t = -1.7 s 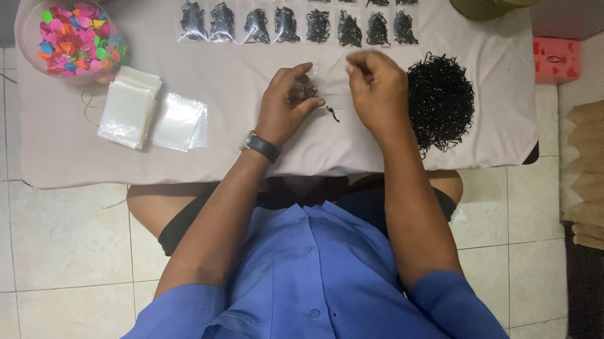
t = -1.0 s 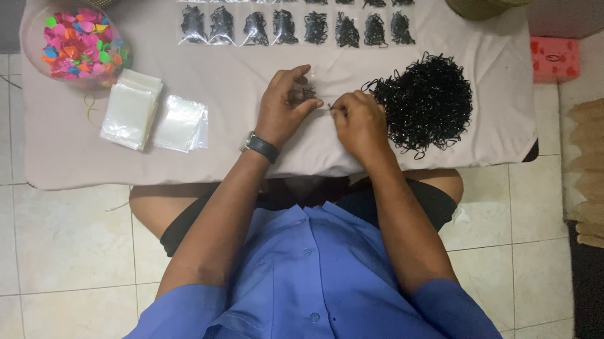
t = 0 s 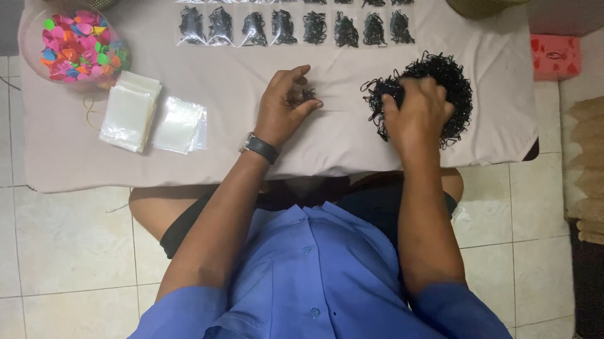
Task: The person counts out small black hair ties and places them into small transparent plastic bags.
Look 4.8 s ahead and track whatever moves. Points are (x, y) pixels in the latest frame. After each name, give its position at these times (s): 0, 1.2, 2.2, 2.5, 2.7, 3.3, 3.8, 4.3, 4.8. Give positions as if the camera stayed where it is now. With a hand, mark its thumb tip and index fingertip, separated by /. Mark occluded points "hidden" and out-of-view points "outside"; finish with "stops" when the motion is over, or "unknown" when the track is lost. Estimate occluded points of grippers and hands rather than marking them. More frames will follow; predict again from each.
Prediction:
small black hair tie: hidden hidden hidden hidden hidden hidden (354, 67) (320, 79) (320, 79)
right hand: (386, 97)/(401, 82) (322, 71)/(320, 66) (324, 66)/(317, 53) (332, 61)/(317, 41) (363, 66)/(362, 49) (417, 96)/(417, 91) (359, 61)/(366, 57) (331, 63)/(326, 62) (378, 104)/(384, 94)

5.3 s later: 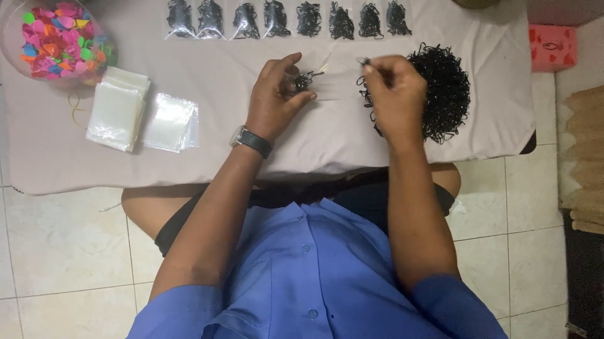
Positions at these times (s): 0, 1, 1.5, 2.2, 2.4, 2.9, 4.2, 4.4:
small black hair tie: (364, 62) (314, 71) hidden hidden hidden hidden hidden hidden
right hand: (367, 69)/(368, 66) (349, 59)/(344, 55) (391, 96)/(387, 88) (390, 133)/(409, 102) (404, 123)/(406, 109) (410, 104)/(409, 95) (344, 50)/(336, 41) (327, 61)/(326, 54)

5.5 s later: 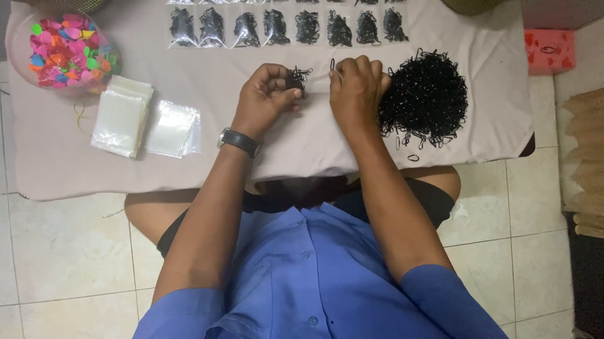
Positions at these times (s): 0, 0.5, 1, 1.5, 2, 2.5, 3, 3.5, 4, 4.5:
bunch of black hair ties: (295, 80) (299, 85) (301, 82) (304, 84) (299, 82) (299, 80) (303, 82) (304, 87) stops
small black hair tie: (332, 65) (330, 64) (331, 60) (312, 74) hidden hidden hidden hidden hidden hidden
left hand: (300, 92)/(289, 78) (300, 95)/(298, 81) (301, 95)/(296, 81) (301, 94)/(298, 82) (302, 91)/(298, 83) (306, 89)/(301, 82) (304, 94)/(297, 74) (303, 90)/(300, 86) (305, 98)/(300, 84) (305, 97)/(303, 88)
right hand: (332, 75)/(337, 71) (324, 71)/(333, 66) (336, 63)/(336, 66) (316, 66)/(315, 74) (301, 81)/(293, 72) (309, 96)/(309, 87) (310, 100)/(313, 85) (309, 94)/(307, 90) (317, 91)/(311, 91) (316, 97)/(312, 80)

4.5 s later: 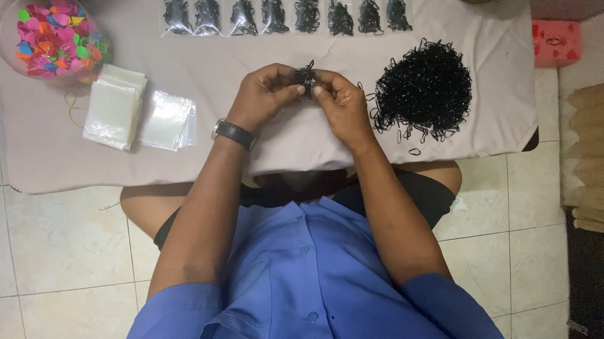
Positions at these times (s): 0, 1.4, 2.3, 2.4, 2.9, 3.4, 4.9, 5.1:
bunch of black hair ties: (306, 78) (296, 85) (304, 83) (306, 87) (305, 86) (304, 87) (292, 83) (293, 80)
small black hair tie: (370, 96) hidden (357, 84) (355, 82) (310, 69) (314, 82) hidden hidden
left hand: (304, 89)/(301, 80) (295, 102)/(304, 72) (309, 90)/(305, 75) (305, 93)/(304, 86) (304, 96)/(304, 83) (305, 96)/(304, 83) (295, 95)/(297, 65) (294, 93)/(297, 63)
right hand: (315, 89)/(311, 71) (312, 62)/(306, 50) (362, 86)/(360, 74) (360, 84)/(360, 71) (318, 70)/(314, 50) (318, 71)/(314, 53) (307, 60)/(306, 65) (320, 52)/(312, 51)

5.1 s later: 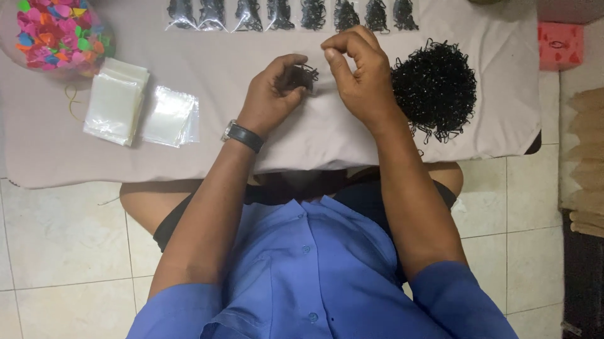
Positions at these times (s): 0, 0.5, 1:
right hand: (331, 49)/(323, 49) (321, 82)/(320, 63) (328, 80)/(331, 54)

